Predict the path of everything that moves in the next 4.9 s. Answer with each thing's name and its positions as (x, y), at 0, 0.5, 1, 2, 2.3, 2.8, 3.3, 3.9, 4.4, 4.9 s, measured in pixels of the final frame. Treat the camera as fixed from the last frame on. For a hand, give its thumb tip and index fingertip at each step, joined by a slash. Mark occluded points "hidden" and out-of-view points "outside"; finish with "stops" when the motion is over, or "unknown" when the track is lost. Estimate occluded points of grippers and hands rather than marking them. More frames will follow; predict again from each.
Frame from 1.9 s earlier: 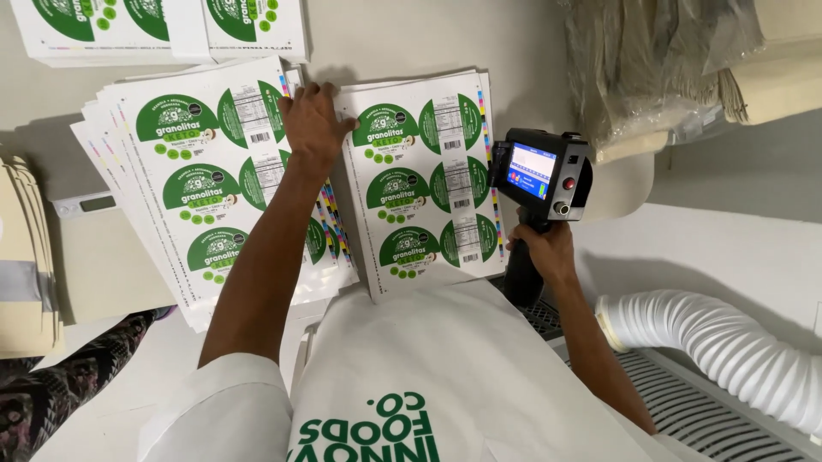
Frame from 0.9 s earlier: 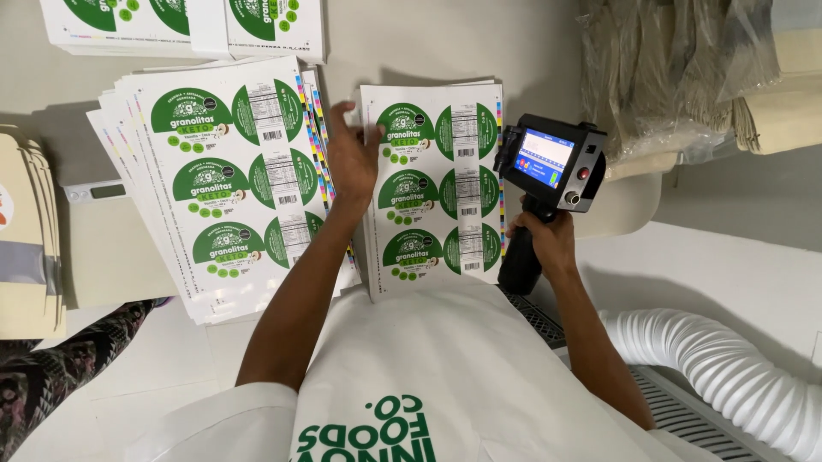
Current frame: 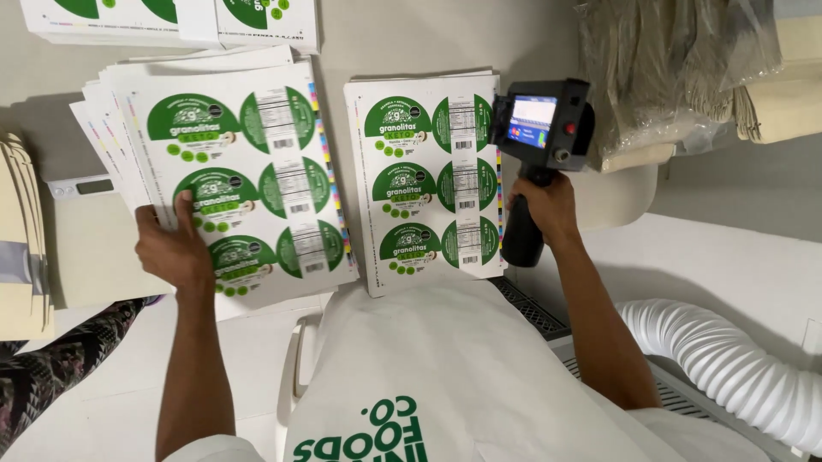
black handheld inkjet printer: (539, 148) (472, 112) (517, 109) (522, 180) (510, 228) (499, 244) (492, 247) (514, 217) (486, 178) (489, 109)
sheet of green granola labels: (428, 184) (428, 184) (428, 184) (430, 182) (427, 183) (428, 182) (249, 185) (234, 189) stops
left hand: (185, 188)/(169, 225) (366, 112)/(344, 83) (368, 110)/(362, 86) (392, 188)/(366, 168) (393, 190)/(368, 170) (394, 196)/(375, 183) (181, 198)/(185, 212) (347, 137)/(329, 123) (381, 112)/(361, 77) (374, 114)/(351, 83)
right hand: (515, 192)/(514, 196) (456, 163)/(460, 160) (495, 157)/(499, 151) (495, 219)/(507, 222) (490, 265)/(499, 270) (481, 279)/(487, 287) (480, 289)/(480, 291) (500, 260)/(497, 261) (473, 223)/(479, 217) (471, 156)/(477, 161)

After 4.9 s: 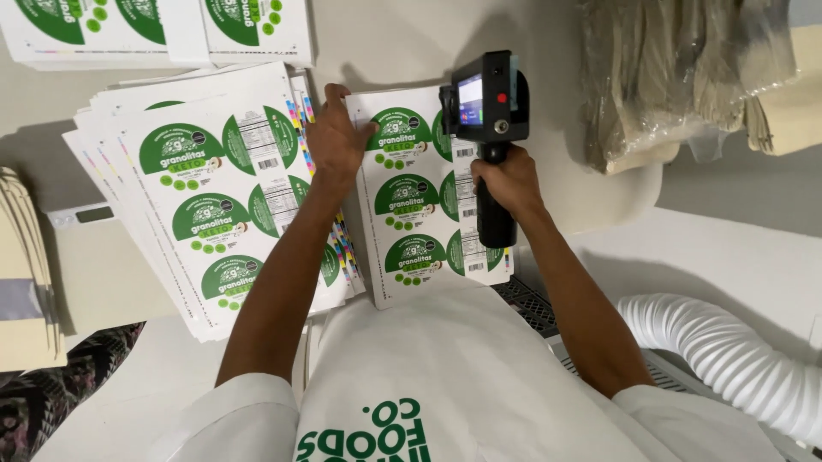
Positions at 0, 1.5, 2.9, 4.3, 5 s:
black handheld inkjet printer: (489, 122) (518, 112) (487, 254) (524, 245) (500, 185)
sheet of green granola labels: hidden (427, 189) (427, 195) (233, 212) (233, 212)
left hand: (371, 129)/(346, 98) (375, 124)/(354, 91) (394, 204)/(377, 209) (322, 170)/(308, 159) (387, 129)/(358, 94)
right hand: (472, 171)/(479, 176) (498, 162)/(503, 159) (476, 292)/(485, 297) (508, 286)/(508, 293) (492, 236)/(494, 233)

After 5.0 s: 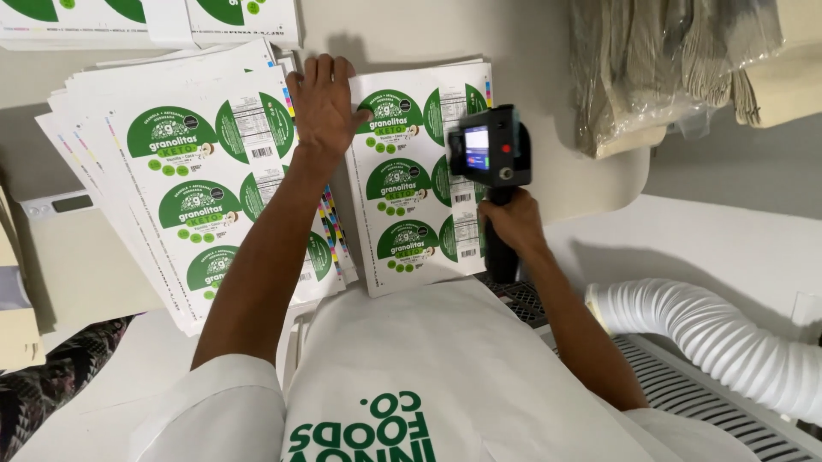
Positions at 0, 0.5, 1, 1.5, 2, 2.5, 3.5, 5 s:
black handheld inkjet printer: (492, 167) (466, 99) (523, 92) (463, 96) (517, 96) (470, 173) (470, 244) (486, 187)
sheet of green granola labels: (420, 177) (420, 177) (424, 175) (219, 201) (212, 196) (212, 196) (212, 196) hidden
sheet of green granola labels: hidden hidden hidden (421, 175) (421, 175) (421, 175) (417, 179) (227, 202)
left hand: (377, 112)/(347, 75) (373, 111)/(337, 73) (371, 181)/(367, 181) (161, 202)/(106, 198) (359, 110)/(342, 75) (365, 110)/(343, 77) (381, 180)/(358, 160) (359, 126)/(332, 92)
right hand: (485, 218)/(487, 216) (453, 157)/(457, 148) (491, 137)/(496, 141) (448, 145)/(452, 150) (492, 145)/(500, 149) (461, 220)/(467, 216) (462, 277)/(467, 282) (475, 232)/(478, 229)

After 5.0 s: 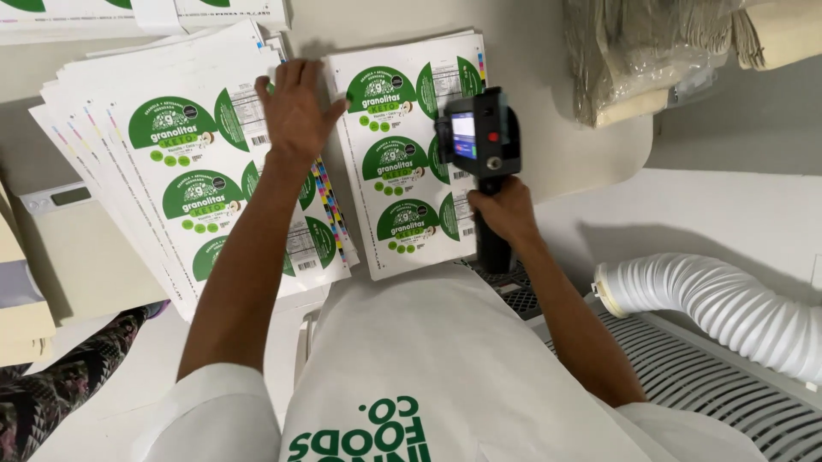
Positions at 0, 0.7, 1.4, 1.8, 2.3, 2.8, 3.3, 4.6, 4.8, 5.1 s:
black handheld inkjet printer: (482, 155) (505, 98) (504, 58) (487, 59) (477, 63) (471, 142) (515, 143) (486, 215) (467, 217) (513, 202)
sheet of green granola labels: (414, 157) (414, 157) (418, 155) (241, 165) (202, 174) (202, 174) (202, 174) hidden hidden hidden
sheet of green granola labels: hidden hidden hidden (415, 149) (415, 149) (415, 149) (415, 153) (245, 167) (221, 176) (221, 176)
left hand: (349, 100)/(320, 67) (356, 89)/(332, 51) (361, 148)/(352, 148) (146, 167)/(150, 182) (350, 88)/(323, 44) (353, 87)/(332, 54) (379, 167)/(360, 154) (164, 168)/(172, 193) (159, 161)/(102, 184) (322, 118)/(299, 106)
right hand: (473, 203)/(476, 200) (492, 148)/(493, 149) (482, 109)/(493, 114) (473, 120)/(475, 115) (467, 120)/(470, 112) (466, 187)/(474, 185) (495, 185)/(501, 191) (478, 254)/(481, 255) (463, 255)/(469, 256) (502, 245)/(502, 246)

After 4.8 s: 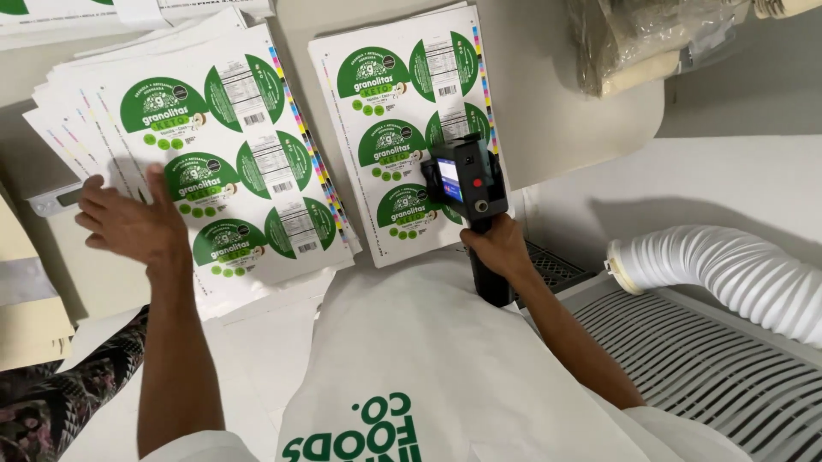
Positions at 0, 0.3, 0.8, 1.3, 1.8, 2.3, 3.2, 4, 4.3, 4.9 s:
black handheld inkjet printer: (469, 199) (516, 181) (461, 126) (495, 63) (471, 36) (469, 35) (488, 100) (522, 152) (478, 195) (534, 190)
sheet of green granola labels: (410, 136) (410, 136) (410, 136) (414, 137) (416, 137) (215, 160) (191, 167) stops
sheet of green granola labels: hidden hidden hidden hidden hidden (410, 130) (410, 130) (410, 135) (411, 139) (383, 142)
left hand: (156, 159)/(102, 186) (315, 106)/(291, 95) (355, 82)/(319, 39) (359, 104)/(327, 81) (370, 119)/(348, 123) (111, 160)/(130, 192) (341, 70)/(321, 37) (376, 154)/(360, 159) (375, 157)/(362, 158) (332, 168)/(323, 165)
right hand: (466, 238)/(473, 239) (506, 226)/(507, 227) (457, 173)/(464, 172) (482, 118)/(489, 126) (461, 94)/(467, 100) (460, 101)/(463, 89) (481, 153)/(487, 151) (503, 197)/(512, 204) (469, 236)/(479, 240) (510, 224)/(517, 235)

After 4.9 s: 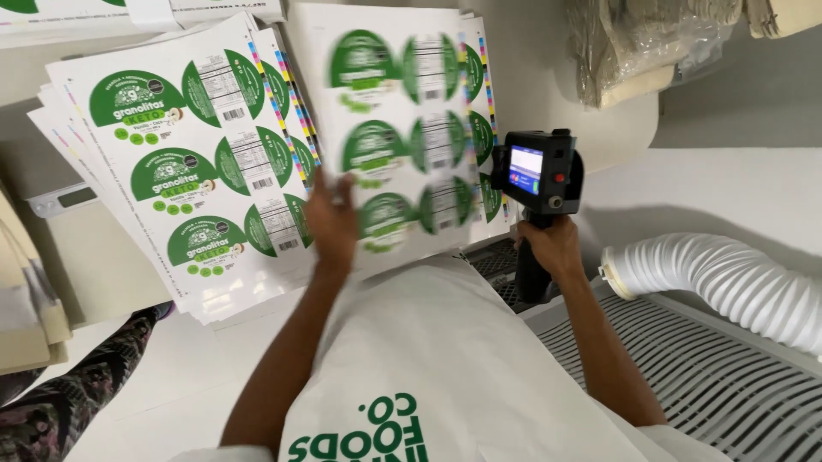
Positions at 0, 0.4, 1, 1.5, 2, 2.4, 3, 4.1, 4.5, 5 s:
black handheld inkjet printer: (539, 193) (475, 205) (490, 138) (510, 115) (451, 50) (464, 46) (484, 40) (467, 128) (522, 122) (475, 202)
sheet of green granola labels: (392, 144) (217, 183) (214, 182) (214, 182) (214, 182) (214, 182) hidden hidden hidden hidden
sheet of green granola labels: hidden (419, 141) (419, 141) (419, 141) (419, 141) (419, 141) (229, 172) (213, 185) stops
left hand: (345, 168)/(333, 166) (162, 210)/(126, 219) (350, 83)/(324, 34) (353, 80)/(327, 40) (352, 79)/(321, 39) (361, 87)/(309, 43) (168, 184)/(153, 198) (362, 77)/(332, 37) (372, 119)/(345, 104) (376, 157)/(357, 150)
right hand: (515, 227)/(523, 237) (474, 246)/(476, 248) (483, 192)/(485, 192) (499, 168)/(505, 158) (444, 111)/(451, 108) (453, 102)/(458, 105) (474, 105)/(475, 99) (463, 175)/(467, 171) (500, 165)/(511, 174) (471, 235)/(476, 242)

